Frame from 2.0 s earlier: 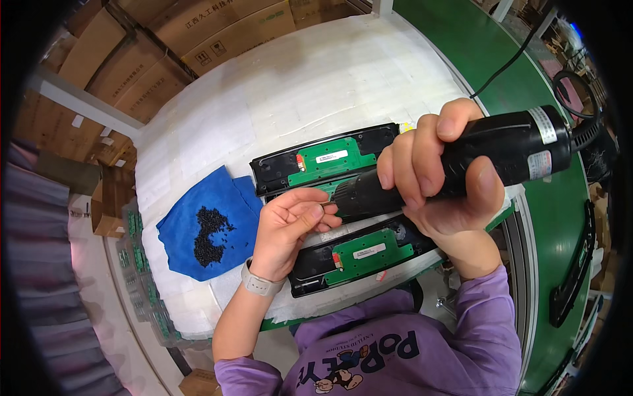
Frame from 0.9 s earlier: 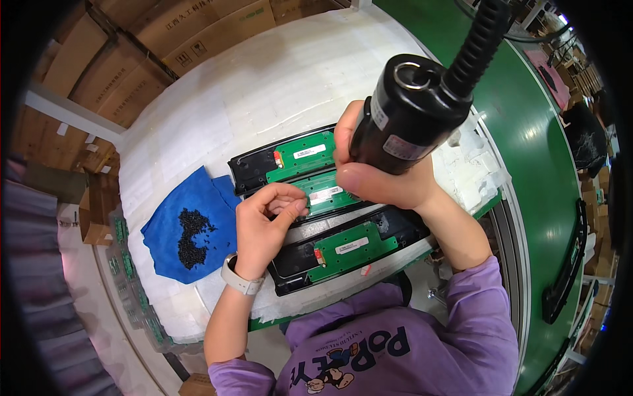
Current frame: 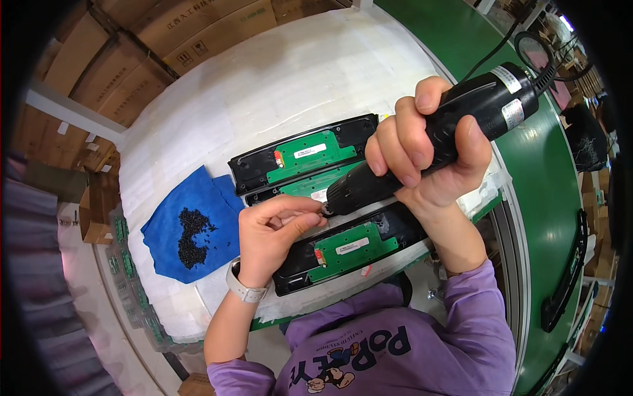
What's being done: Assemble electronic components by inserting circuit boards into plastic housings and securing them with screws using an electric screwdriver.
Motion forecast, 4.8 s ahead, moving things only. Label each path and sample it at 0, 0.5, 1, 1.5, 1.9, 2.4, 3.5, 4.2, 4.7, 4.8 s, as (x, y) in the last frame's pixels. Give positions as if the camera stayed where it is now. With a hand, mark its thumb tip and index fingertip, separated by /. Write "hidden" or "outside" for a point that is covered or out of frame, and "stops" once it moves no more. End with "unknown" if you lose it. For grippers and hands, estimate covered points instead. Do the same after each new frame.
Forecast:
black electric screwdriver: (435, 139) (447, 92) (444, 97) (437, 146) (426, 130) (448, 94) (513, 127) (492, 122) (478, 128) (466, 128)
black plastic housing with circuit board: (316, 190) (316, 190) (316, 190) (316, 190) (316, 190) (316, 190) (327, 178) (307, 147) stops
black plastic housing with circuit board: (349, 247) (349, 247) (349, 247) (349, 247) (349, 247) (349, 247) (349, 247) (351, 241) (314, 210) (314, 210)
left hand: (315, 216)/(319, 205) (321, 227)/(313, 182) (315, 219)/(310, 193) (326, 218)/(323, 211) (330, 237)/(326, 210) (312, 226)/(305, 186) (311, 203)/(290, 188) (336, 279)/(335, 248) (288, 226)/(275, 207) (228, 218)/(213, 210)
right hand: (474, 116)/(428, 100) (406, 95)/(395, 85) (402, 107)/(390, 90) (482, 145)/(428, 112) (457, 87)/(424, 81) (397, 108)/(392, 91) (563, 128)/(536, 98) (542, 126)/(500, 86) (534, 117)/(497, 86) (523, 117)/(485, 87)

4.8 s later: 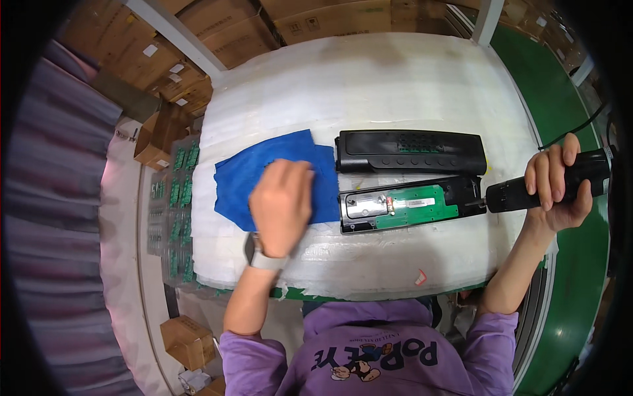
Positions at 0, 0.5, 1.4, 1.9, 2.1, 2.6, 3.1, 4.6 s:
black electric screwdriver: (549, 184) (537, 176) (479, 140) (471, 150) (469, 148) (482, 136) (485, 143) (472, 123)
left hand: (320, 184)/(308, 171) (266, 171)/(264, 169) (366, 180)/(377, 187) (378, 194)/(385, 198) (384, 204)/(389, 203) (372, 195)/(376, 198) (366, 187)/(373, 205) (366, 189)/(365, 194)
right hand: (589, 190)/(571, 157) (563, 182)/(540, 152) (549, 126)/(492, 84) (541, 130)/(484, 92) (534, 128)/(479, 95) (517, 95)/(469, 78) (536, 119)/(484, 91) (425, 138)/(418, 118)

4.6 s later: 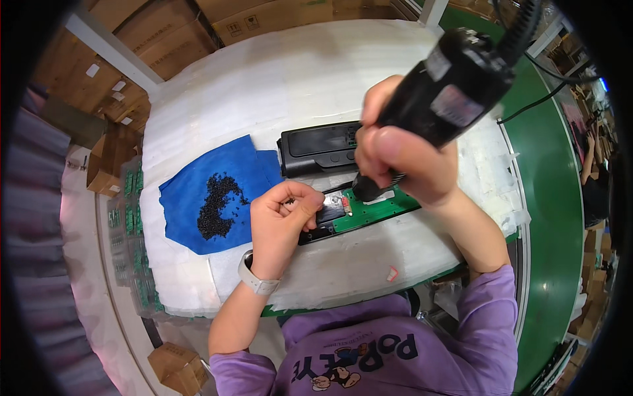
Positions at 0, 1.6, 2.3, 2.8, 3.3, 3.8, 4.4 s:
black electric screwdriver: (433, 111) (399, 130) (481, 162) (473, 166) (464, 159) (463, 156) (437, 188)
left hand: (318, 193)/(318, 197) (321, 191)/(330, 198) (331, 201)/(336, 203) (344, 218)/(341, 212) (337, 211)/(336, 203) (313, 185)/(325, 184) (319, 187)/(325, 191)
right hand: (379, 134)/(368, 110) (334, 191)/(344, 167) (530, 147)/(480, 113) (518, 146)/(477, 120) (500, 119)/(468, 109) (400, 189)/(399, 157) (365, 223)/(378, 207)

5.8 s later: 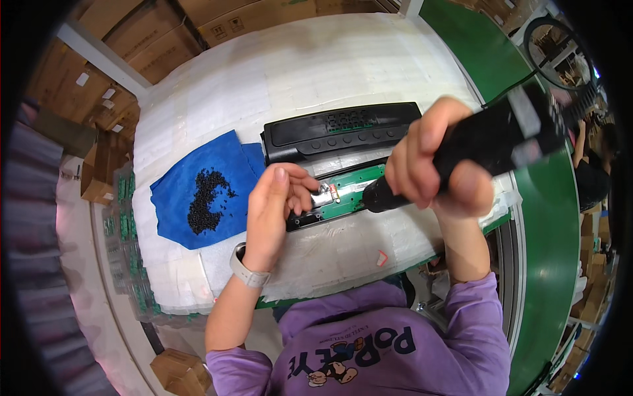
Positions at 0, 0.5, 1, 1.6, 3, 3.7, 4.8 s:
black electric screwdriver: (470, 147) (451, 185) (439, 217) (459, 153) (462, 138) (479, 154) (461, 116)
left hand: (295, 176)/(307, 175) (299, 173)/(310, 172) (303, 175)/(316, 186) (328, 206)/(333, 197) (300, 179)/(317, 191) (335, 205)/(330, 207) (279, 174)/(288, 169)
right hand: (459, 174)/(427, 140) (383, 241)/(384, 187) (357, 247)/(370, 222) (527, 133)/(482, 105) (392, 171)/(407, 150) (537, 138)/(497, 106) (445, 120)/(419, 101)

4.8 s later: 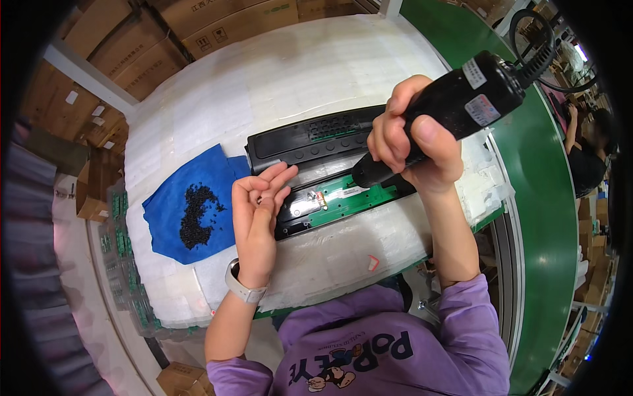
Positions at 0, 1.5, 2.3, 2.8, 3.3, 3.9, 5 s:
black electric screwdriver: (440, 117) (451, 125) (434, 146) (401, 192) (342, 206) (414, 184) (424, 169)
left hand: (264, 187)/(273, 181) (290, 192)/(290, 189) (317, 221)/(316, 207) (274, 192)/(283, 183) (279, 197)/(281, 187) (277, 188)/(307, 181) (324, 224)/(323, 219)
right hand: (422, 123)/(397, 104) (460, 133)/(412, 107) (489, 117)/(432, 100) (346, 254)/(330, 201) (285, 268)/(294, 230) (491, 226)/(415, 161) (513, 174)/(447, 135)

